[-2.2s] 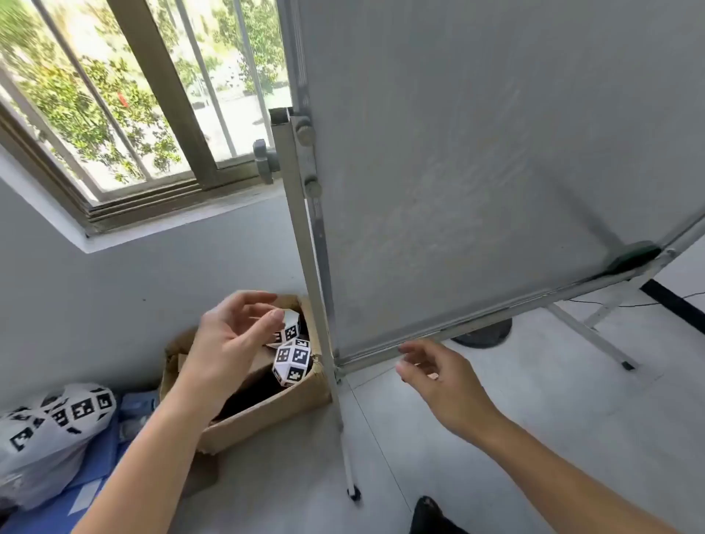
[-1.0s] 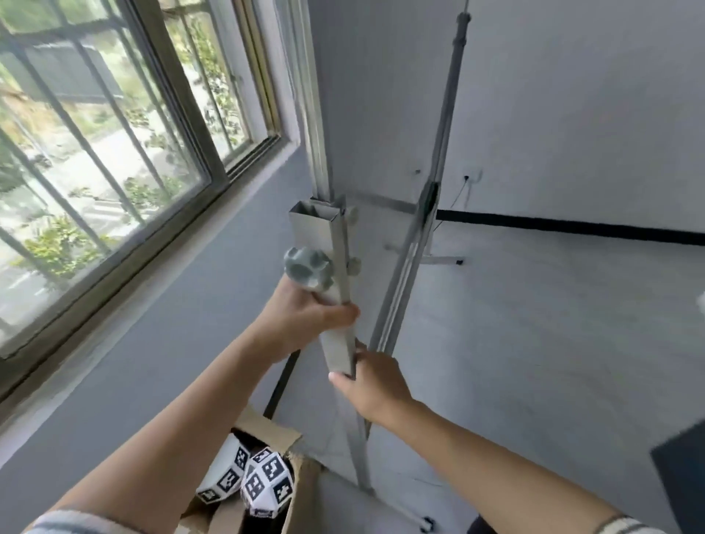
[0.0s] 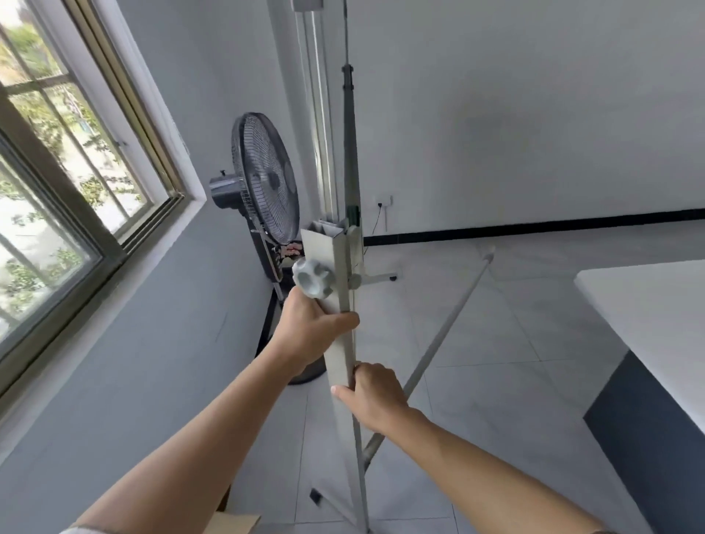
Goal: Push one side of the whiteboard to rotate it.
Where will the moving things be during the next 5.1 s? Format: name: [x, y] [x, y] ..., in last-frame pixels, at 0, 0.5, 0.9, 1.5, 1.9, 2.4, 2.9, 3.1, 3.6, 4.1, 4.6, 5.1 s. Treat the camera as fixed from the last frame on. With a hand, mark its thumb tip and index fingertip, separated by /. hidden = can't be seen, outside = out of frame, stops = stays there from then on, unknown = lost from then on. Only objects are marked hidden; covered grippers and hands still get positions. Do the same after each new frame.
whiteboard on a wheeled stand: [342, 220] [326, 232] [320, 188] [209, 221] [209, 221] [209, 221] [209, 221] [209, 221] [209, 221] [321, 99] [367, 96] [415, 81]
left hand: [352, 319]/[362, 297] [334, 318]/[324, 321] [322, 320]/[315, 313] [414, 326]/[402, 312] [391, 276]/[381, 270] [401, 216]/[394, 216] [396, 170]/[390, 170] [380, 150]/[374, 150] [356, 115]/[350, 113] [353, 96]/[349, 99] [385, 94]/[381, 96] [424, 93]/[419, 95]
right hand: [333, 382]/[348, 384] [321, 386]/[332, 374] [311, 404]/[318, 374] [423, 330]/[422, 321] [417, 270]/[420, 267] [430, 221]/[431, 222] [422, 174]/[423, 177] [405, 162]/[405, 164] [361, 139]/[354, 135] [357, 149]/[344, 149] [388, 147]/[375, 146] [426, 147]/[417, 147]

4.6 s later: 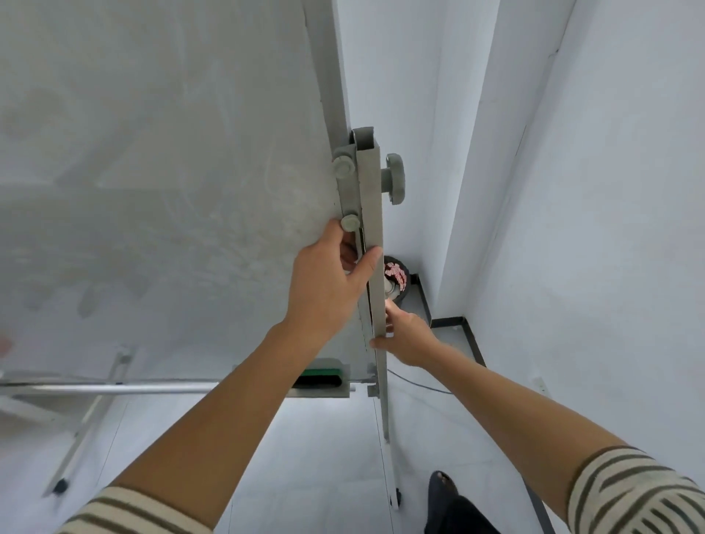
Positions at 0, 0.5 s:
whiteboard on a wheeled stand: [171, 198] [24, 305]
left hand: [380, 245]/[362, 237] [393, 412]/[344, 383]
right hand: [370, 344]/[373, 309] [360, 473]/[368, 438]

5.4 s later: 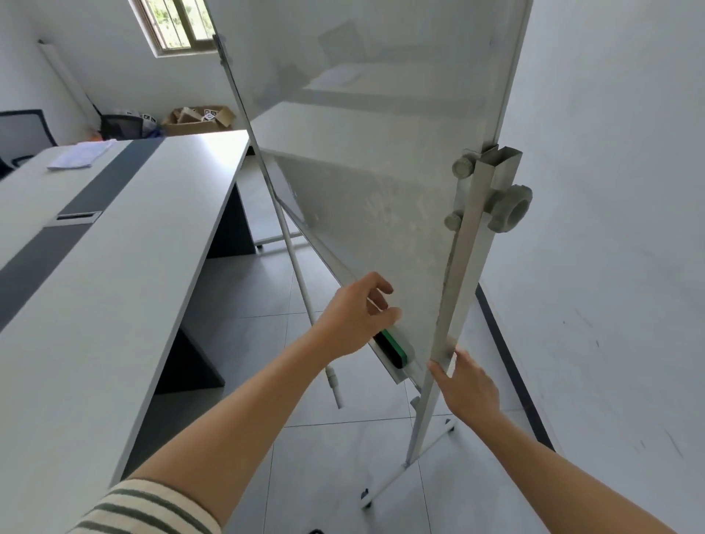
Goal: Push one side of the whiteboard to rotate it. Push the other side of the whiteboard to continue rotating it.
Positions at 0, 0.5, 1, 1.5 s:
whiteboard on a wheeled stand: [363, 154] [365, 176] stops
left hand: [400, 306]/[393, 293] [175, 352]/[171, 347] [141, 323]/[139, 319] [169, 191]/[168, 190]
right hand: [431, 360]/[447, 359] [287, 372]/[299, 367] [268, 304]/[276, 303] [259, 176]/[270, 181]

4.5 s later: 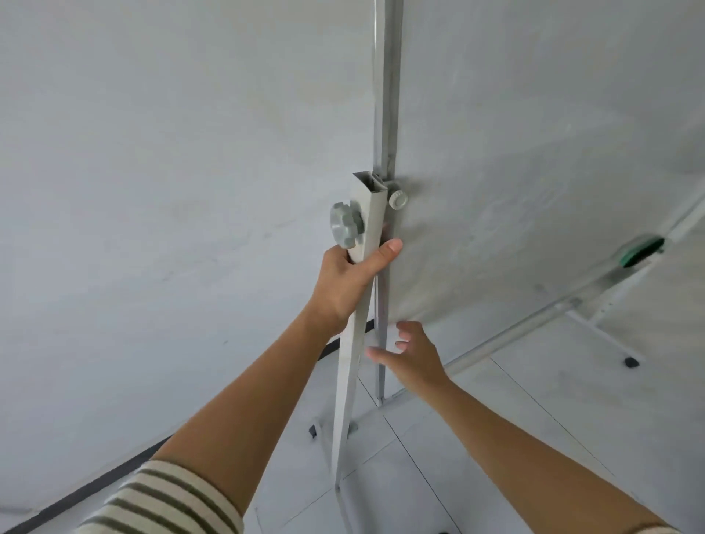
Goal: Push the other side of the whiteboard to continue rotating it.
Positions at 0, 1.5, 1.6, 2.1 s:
whiteboard on a wheeled stand: [518, 165] [702, 114] outside outside
left hand: [397, 247]/[389, 260] [621, 159]/[616, 156] [635, 149]/[630, 147] outside/[702, 114]
right hand: [366, 348]/[394, 325] [540, 231]/[562, 224] [552, 221]/[574, 214] [623, 187]/[639, 184]

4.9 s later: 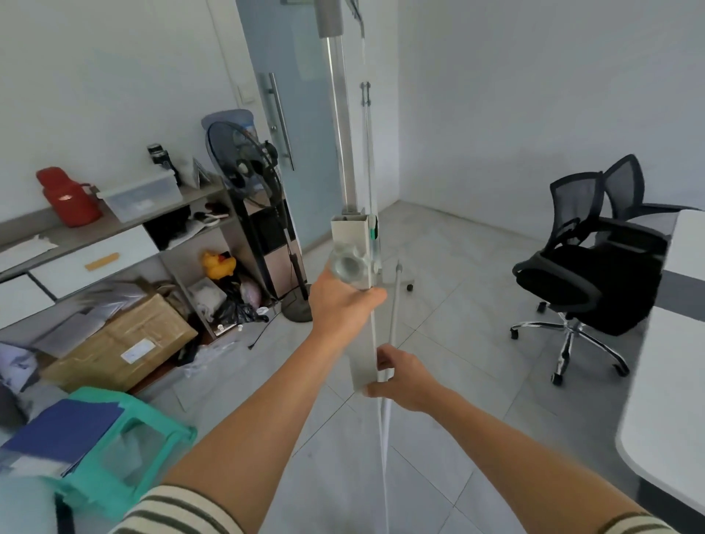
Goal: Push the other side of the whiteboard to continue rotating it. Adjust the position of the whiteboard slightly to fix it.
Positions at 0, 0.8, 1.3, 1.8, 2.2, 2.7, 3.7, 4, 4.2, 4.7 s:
whiteboard on a wheeled stand: [355, 215] [348, 155] [349, 135] [339, 126] [333, 109] [327, 108] [352, 169] stops
left hand: [379, 296]/[363, 290] [348, 191]/[345, 187] [343, 164]/[340, 160] [328, 150]/[328, 149] [310, 145]/[314, 137] [304, 142]/[303, 139] [380, 217]/[379, 219] [403, 202]/[403, 204] [420, 177]/[420, 178] [448, 151]/[448, 151]
right hand: [362, 393]/[368, 363] [337, 260]/[348, 249] [332, 220]/[344, 213] [320, 200]/[333, 194] [304, 188]/[317, 184] [298, 188]/[310, 181] [434, 226]/[436, 225] [459, 211]/[461, 209] [468, 190]/[470, 187] [493, 163]/[493, 163]

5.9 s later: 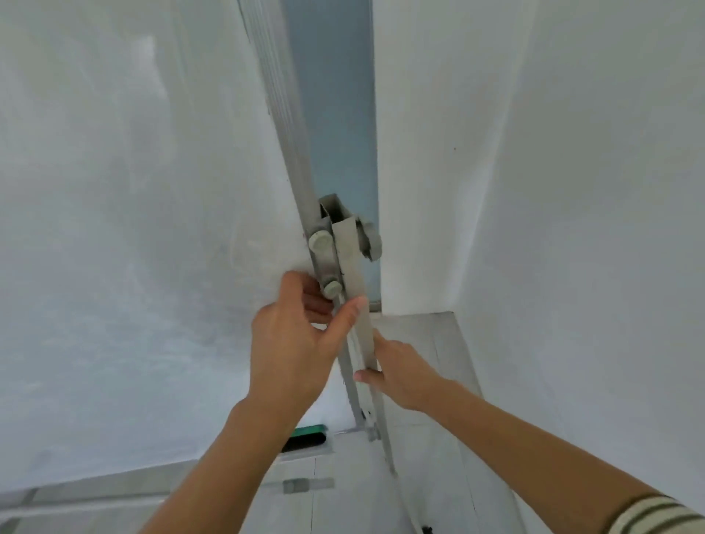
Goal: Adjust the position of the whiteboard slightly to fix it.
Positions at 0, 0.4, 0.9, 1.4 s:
whiteboard on a wheeled stand: [154, 231] [50, 248] outside outside
left hand: [362, 298]/[331, 291] [273, 346]/[233, 342] [75, 464]/[46, 438] [23, 500]/[14, 466]
right hand: [353, 369]/[357, 336] [287, 418]/[302, 383] [165, 506]/[197, 455] [145, 527]/[178, 464]

